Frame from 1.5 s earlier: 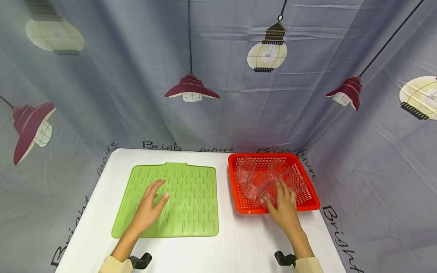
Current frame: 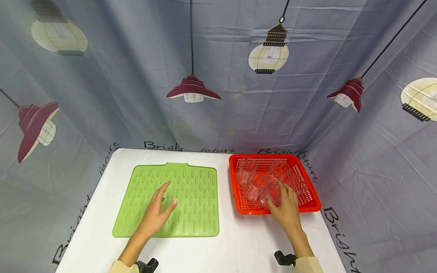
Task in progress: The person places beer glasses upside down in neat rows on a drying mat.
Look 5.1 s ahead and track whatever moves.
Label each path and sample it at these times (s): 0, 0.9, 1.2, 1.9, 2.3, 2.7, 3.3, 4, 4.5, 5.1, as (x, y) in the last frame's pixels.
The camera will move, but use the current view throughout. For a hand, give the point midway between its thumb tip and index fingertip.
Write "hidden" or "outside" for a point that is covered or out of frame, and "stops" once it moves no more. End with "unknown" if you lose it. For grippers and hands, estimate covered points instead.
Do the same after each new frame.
right hand: (278, 190) (279, 190) (281, 189) (284, 188) (285, 188) (286, 188) (285, 187) (285, 186) (286, 185) (281, 186)

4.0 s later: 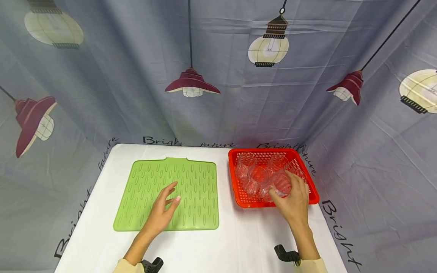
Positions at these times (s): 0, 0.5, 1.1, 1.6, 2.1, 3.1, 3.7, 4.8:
clear glass beer mug: (276, 186) (276, 185) (274, 185) (271, 185) (266, 185) (256, 186) (252, 187) (242, 190)
right hand: (285, 180) (285, 179) (281, 180) (278, 180) (274, 180) (262, 181) (259, 181) (248, 185)

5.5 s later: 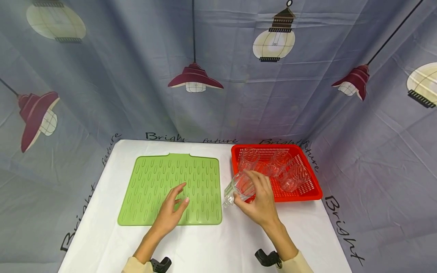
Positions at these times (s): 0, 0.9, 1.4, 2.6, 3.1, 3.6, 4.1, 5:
clear glass beer mug: (240, 187) (232, 192) (228, 194) (218, 197) (216, 198) (213, 198) stops
left hand: (193, 191) (196, 192) (195, 191) (203, 197) (206, 200) (208, 202) (209, 204) (210, 206)
right hand: (245, 183) (236, 187) (233, 188) (223, 191) (221, 192) (219, 193) (217, 195) (221, 194)

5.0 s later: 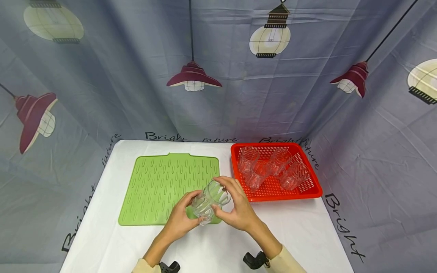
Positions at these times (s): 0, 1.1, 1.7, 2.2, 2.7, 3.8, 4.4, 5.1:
clear glass beer mug: (211, 199) (213, 197) (213, 197) (213, 196) (213, 200) (205, 204) (197, 203) (187, 200)
left hand: (210, 205) (209, 202) (208, 201) (208, 201) (207, 201) (205, 196) (203, 197) (194, 193)
right hand: (219, 193) (229, 189) (231, 188) stops

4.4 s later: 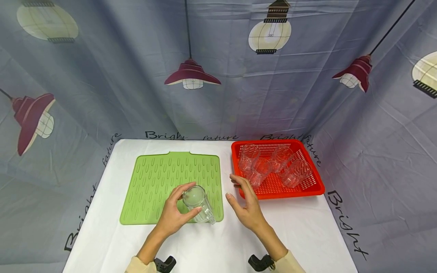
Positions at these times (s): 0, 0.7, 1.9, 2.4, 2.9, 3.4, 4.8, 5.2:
clear glass beer mug: (197, 202) (187, 199) (168, 179) (162, 173) (157, 165) (151, 158) (154, 155) (155, 156)
left hand: (203, 196) (194, 192) (175, 174) (169, 167) (164, 158) (156, 149) (156, 146) (155, 149)
right hand: (234, 185) (234, 187) (237, 190) (239, 190) (238, 192) (237, 193) stops

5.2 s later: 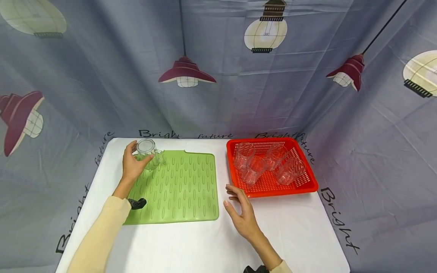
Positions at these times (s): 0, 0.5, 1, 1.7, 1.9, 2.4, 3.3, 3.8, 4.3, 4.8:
left hand: (149, 148) (147, 161) (157, 180) (170, 179) (172, 180) (173, 183) (172, 186) stops
right hand: (231, 194) (231, 194) (236, 191) (256, 173) (260, 170) (269, 163) (262, 164) (261, 165) stops

